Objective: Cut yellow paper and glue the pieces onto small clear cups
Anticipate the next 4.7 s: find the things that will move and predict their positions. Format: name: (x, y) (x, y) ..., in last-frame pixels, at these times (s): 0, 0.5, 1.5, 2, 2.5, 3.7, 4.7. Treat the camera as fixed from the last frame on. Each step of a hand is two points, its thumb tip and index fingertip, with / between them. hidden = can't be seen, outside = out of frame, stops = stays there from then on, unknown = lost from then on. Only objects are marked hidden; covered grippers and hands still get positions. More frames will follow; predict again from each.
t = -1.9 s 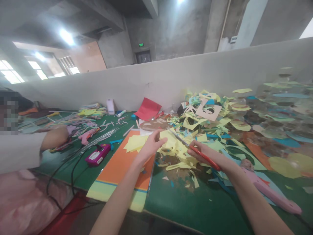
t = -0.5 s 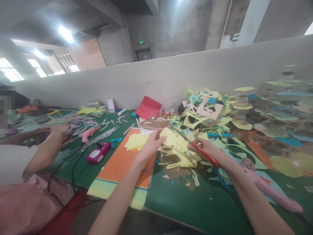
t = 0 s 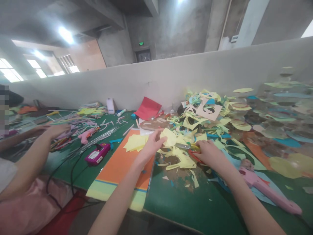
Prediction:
scissors with red and yellow handles: (192, 148) (192, 143) (193, 129) stops
round yellow paper cutout: (169, 137) (176, 141) (252, 114) (261, 121) (270, 128) (189, 142) (190, 146)
left hand: (168, 137)/(167, 131) (175, 143)/(173, 135) (169, 139)/(173, 145) (172, 148)/(178, 148) (175, 147)/(178, 150) (178, 134)/(182, 137) (185, 138)/(191, 144)
right hand: (193, 151)/(195, 149) (180, 143)/(181, 144) (260, 113)/(266, 120) unknown

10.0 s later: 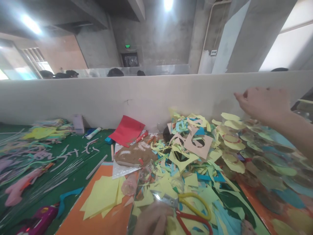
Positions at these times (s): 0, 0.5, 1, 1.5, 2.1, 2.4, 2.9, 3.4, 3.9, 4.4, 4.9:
square yellow paper sheet: (102, 195) (102, 195) (102, 195) (102, 195) (102, 195) (102, 195) (102, 195) (109, 192) (97, 189) (160, 214) (185, 209)
left hand: (163, 215)/(173, 217) (165, 216)/(174, 220) (174, 227)/outside outside outside outside (121, 216)/(121, 196) (101, 197)/(103, 203) (90, 205)/(96, 192) (151, 229)/(146, 214) (176, 225)/(174, 211)
right hand: (234, 95)/(246, 102) (184, 132)/(185, 131) (176, 234)/outside outside outside outside outside (179, 234)/outside (188, 223)/(186, 223) outside/(178, 205) (183, 223)/(177, 210)

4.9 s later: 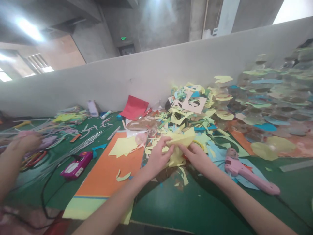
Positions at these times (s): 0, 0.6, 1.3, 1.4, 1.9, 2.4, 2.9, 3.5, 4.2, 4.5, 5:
square yellow paper sheet: (181, 140) (178, 149) (177, 147) (175, 144) (176, 145) (173, 144) (175, 141) (177, 140) stops
left hand: (173, 145)/(172, 141) (171, 143)/(171, 149) (171, 143)/(171, 145) (168, 140)/(167, 141) (171, 141)/(171, 142) (169, 143)/(170, 144) (171, 144)/(173, 145) (172, 146)/(174, 147) (174, 149)/(174, 151) stops
right hand: (178, 143)/(176, 144) (182, 140)/(184, 150) (183, 143)/(181, 143) (186, 145)/(178, 136) (184, 151)/(175, 147) (183, 148)/(175, 149) (178, 147)/(178, 150) (177, 147)/(180, 149) (180, 143)/(181, 149) (181, 142)/(182, 149) (181, 140)/(182, 144)

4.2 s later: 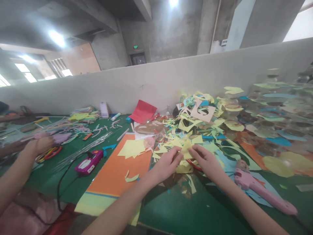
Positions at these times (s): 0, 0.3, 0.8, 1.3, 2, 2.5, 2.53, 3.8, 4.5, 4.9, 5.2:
square yellow paper sheet: (186, 148) (187, 149) (186, 147) (184, 145) (184, 146) (185, 144) (185, 144) (188, 146) (178, 141) (186, 147) (187, 147)
left hand: (183, 154)/(182, 156) (185, 156)/(183, 158) (184, 154)/(183, 157) (181, 150)/(180, 153) (181, 150)/(181, 152) (180, 150)/(182, 153) (180, 150)/(182, 153) (184, 151)/(185, 154) (175, 146)/(175, 148) (183, 153)/(183, 155) (183, 153)/(183, 155)
right hand: (189, 149)/(189, 155) (189, 148)/(191, 156) (190, 147)/(190, 150) (189, 150)/(192, 151) (188, 151)/(191, 155) (189, 148)/(192, 154) (189, 148)/(192, 153) (183, 155)/(188, 167) (205, 140)/(196, 146) (187, 151)/(194, 162) (189, 152)/(196, 163)

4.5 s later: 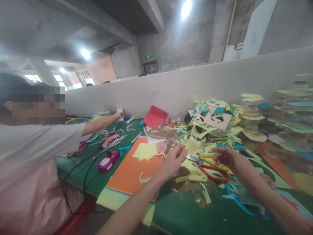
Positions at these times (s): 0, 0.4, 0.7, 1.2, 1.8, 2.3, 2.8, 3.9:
square yellow paper sheet: (192, 146) (201, 153) (201, 153) (201, 153) (202, 153) (203, 159) (202, 161) (202, 154)
left hand: (189, 151)/(188, 153) (197, 159)/(197, 161) (197, 158)/(197, 161) (197, 160)/(197, 162) (198, 161)/(197, 162) (200, 165)/(198, 165) (200, 166)/(198, 165) (200, 158)/(195, 162)
right hand: (220, 147)/(210, 153) (202, 157)/(209, 169) (203, 158)/(211, 170) (203, 157)/(211, 172) (204, 157)/(211, 170) (204, 156)/(203, 161) (204, 156)/(203, 162) (196, 163)/(200, 168)

